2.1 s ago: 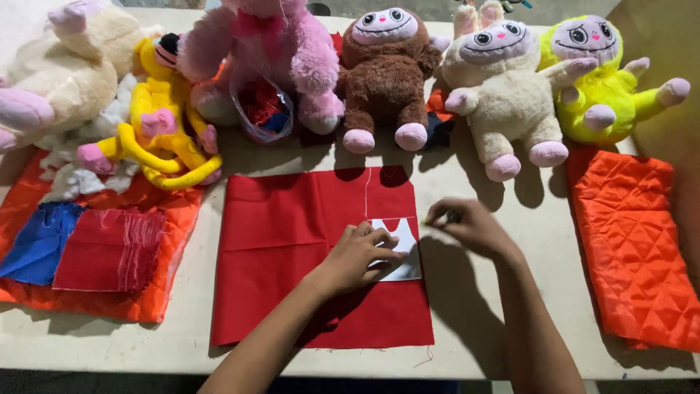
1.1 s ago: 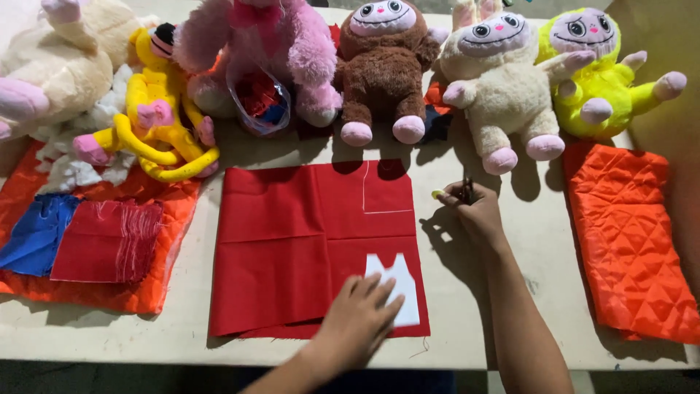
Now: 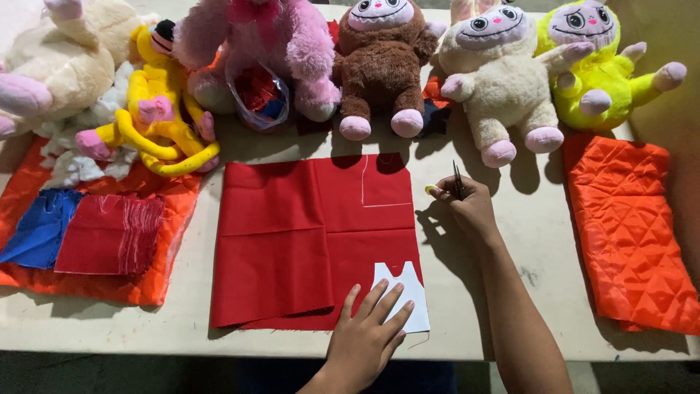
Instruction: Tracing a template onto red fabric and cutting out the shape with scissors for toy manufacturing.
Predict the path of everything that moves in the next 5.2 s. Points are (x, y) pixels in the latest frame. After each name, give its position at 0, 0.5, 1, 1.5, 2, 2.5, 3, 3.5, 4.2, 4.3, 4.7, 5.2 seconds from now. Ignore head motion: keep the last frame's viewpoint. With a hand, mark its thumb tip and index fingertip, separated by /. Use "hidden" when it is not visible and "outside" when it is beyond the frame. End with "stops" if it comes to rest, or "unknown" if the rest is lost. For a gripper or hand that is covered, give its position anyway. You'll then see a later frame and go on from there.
white paper template: (400, 298) (400, 294) (401, 290) (399, 238) (374, 178) (344, 183) stops
green-handled thread snips: (458, 184) (459, 185) (459, 186) (460, 182) (469, 179) (444, 187) (451, 184) (462, 180) (464, 178) (464, 178) (460, 181) hidden
small yellow chalk: (430, 188) (430, 189) (431, 190) (443, 178) (459, 176) hidden hidden hidden hidden hidden hidden hidden
left hand: (404, 332)/(412, 304) (404, 327)/(411, 301) (404, 322)/(410, 296) (402, 268)/(412, 245) (381, 196)/(383, 181) (358, 196)/(356, 179) (350, 197)/(354, 181) (357, 198)/(353, 179) (357, 200)/(353, 179) (357, 194)/(349, 171) (349, 199)/(341, 174) (360, 210)/(359, 189)
right hand: (432, 189)/(437, 192) (431, 189)/(437, 191) (432, 190)/(438, 191) (448, 180)/(451, 178) (470, 186)/(471, 169) (439, 187)/(439, 173) (445, 183)/(448, 174) (455, 181)/(461, 173) (459, 179)/(467, 168) (460, 181)/(470, 167) (461, 190)/(474, 163) (454, 182)/(456, 165)

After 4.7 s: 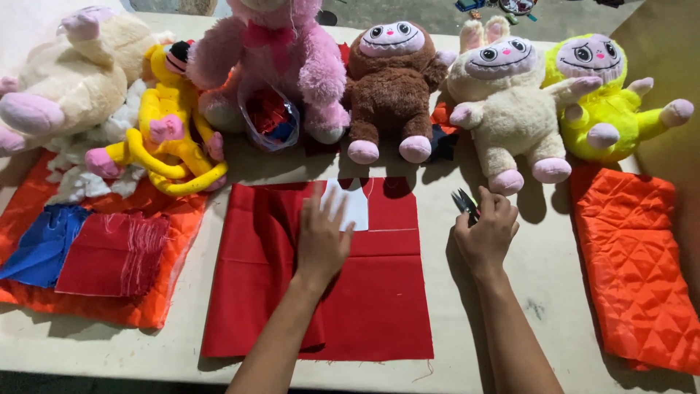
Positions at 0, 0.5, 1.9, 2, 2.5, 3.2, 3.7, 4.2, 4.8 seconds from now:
white paper template: (346, 206) (347, 205) (360, 212) stops
green-handled thread snips: (467, 208) hidden (494, 220) stops
left hand: (355, 222)/(347, 196) (365, 233)/(365, 211) (378, 237)/(381, 217) (376, 237)/(380, 217) (340, 231)/(325, 202) (390, 243)/(380, 215) (384, 239)/(379, 216) (382, 237)/(379, 216) (378, 230)/(379, 216)
right hand: (467, 216)/(481, 190) (460, 208)/(463, 191) (418, 212)/(419, 212) stops

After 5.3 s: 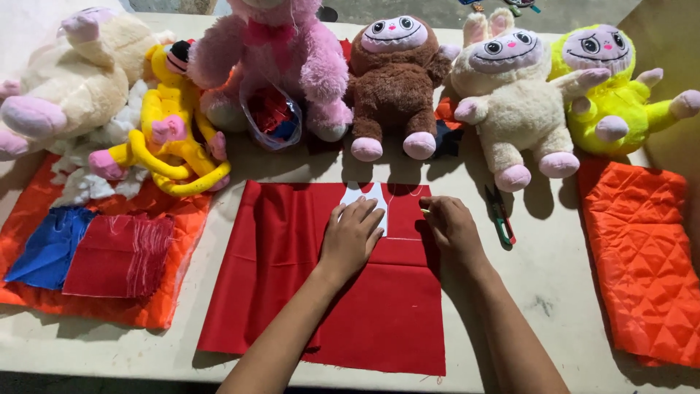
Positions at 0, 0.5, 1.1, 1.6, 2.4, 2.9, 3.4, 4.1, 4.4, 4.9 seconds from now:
small yellow chalk: (424, 210) (424, 211) (424, 210) (424, 210) (424, 210) (424, 211) (413, 190) (394, 198) stops
left hand: (381, 230)/(383, 212) (380, 229)/(385, 210) (381, 229)/(385, 210) (382, 230)/(385, 211) (381, 230)/(385, 211) (379, 229)/(385, 209) (381, 230)/(380, 198) stops
right hand: (426, 213)/(427, 212) (425, 214)/(428, 213) (424, 215)/(428, 214) (427, 213)/(426, 211) (426, 214)/(428, 214) (424, 215)/(428, 214) (413, 192)/(419, 187) (395, 200)/(394, 191) (400, 198)/(399, 191) (401, 198)/(399, 190)

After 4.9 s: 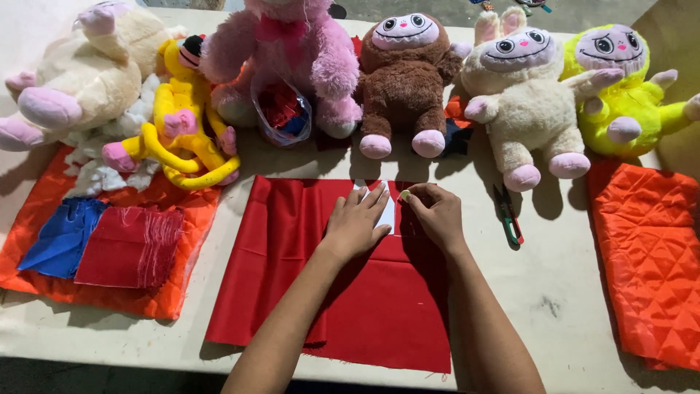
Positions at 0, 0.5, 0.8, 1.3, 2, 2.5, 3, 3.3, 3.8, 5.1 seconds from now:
small yellow chalk: (404, 195) (398, 200) (397, 199) (391, 189) (402, 194) (397, 200) (414, 216) (411, 215) (403, 221) (402, 225)
left hand: (389, 228)/(387, 195) (390, 228)/(387, 195) (386, 229)/(386, 195) (382, 229)/(386, 197) (389, 229)/(386, 195) (386, 228)/(386, 195) (388, 228)/(387, 195) (376, 212)/(386, 198) (361, 222)/(378, 209) (385, 233)/(385, 197)
right hand: (409, 196)/(408, 188) (400, 204)/(398, 194) (399, 204)/(397, 196) (392, 191)/(394, 188) (406, 193)/(405, 186) (400, 200)/(399, 196) (420, 217)/(418, 208) (415, 216)/(414, 207) (407, 223)/(404, 213) (407, 226)/(402, 219)

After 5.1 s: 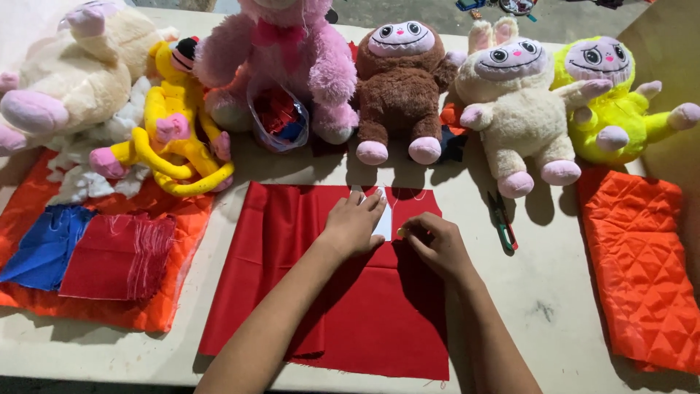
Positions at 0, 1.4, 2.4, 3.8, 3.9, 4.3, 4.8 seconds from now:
small yellow chalk: (400, 232) (377, 237) hidden (386, 241) (387, 240) (420, 214) hidden
left hand: (383, 239)/(382, 203) (358, 235)/(374, 213) (355, 222)/(375, 209) (379, 238)/(374, 216) (379, 238)/(374, 217) (377, 236)/(376, 221) (373, 234)/(383, 219)
right hand: (406, 233)/(401, 226) (379, 244)/(380, 236) (348, 244)/(352, 249) (392, 241)/(387, 237) (395, 239)/(389, 236) (423, 219)/(420, 211) (398, 185)/(392, 182)

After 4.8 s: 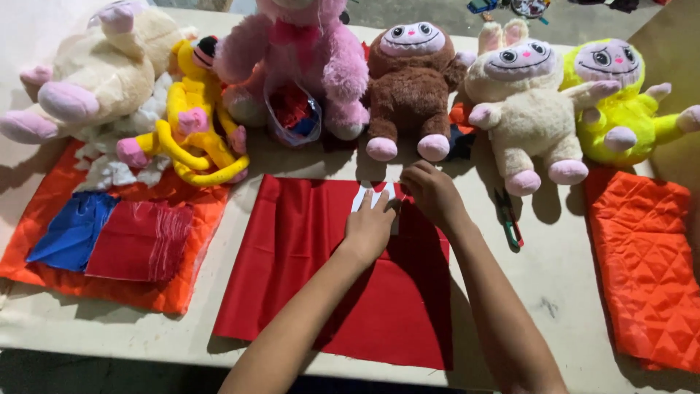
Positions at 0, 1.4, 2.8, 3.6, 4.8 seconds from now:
left hand: (381, 227)/(391, 213) (376, 229)/(373, 229) (380, 229)/(370, 223) (380, 228)/(394, 206) (375, 230)/(372, 236)
right hand: (406, 180)/(401, 177) (382, 188)/(382, 194) (378, 187)/(381, 188) (355, 174)/(349, 181) (364, 178)/(364, 187)

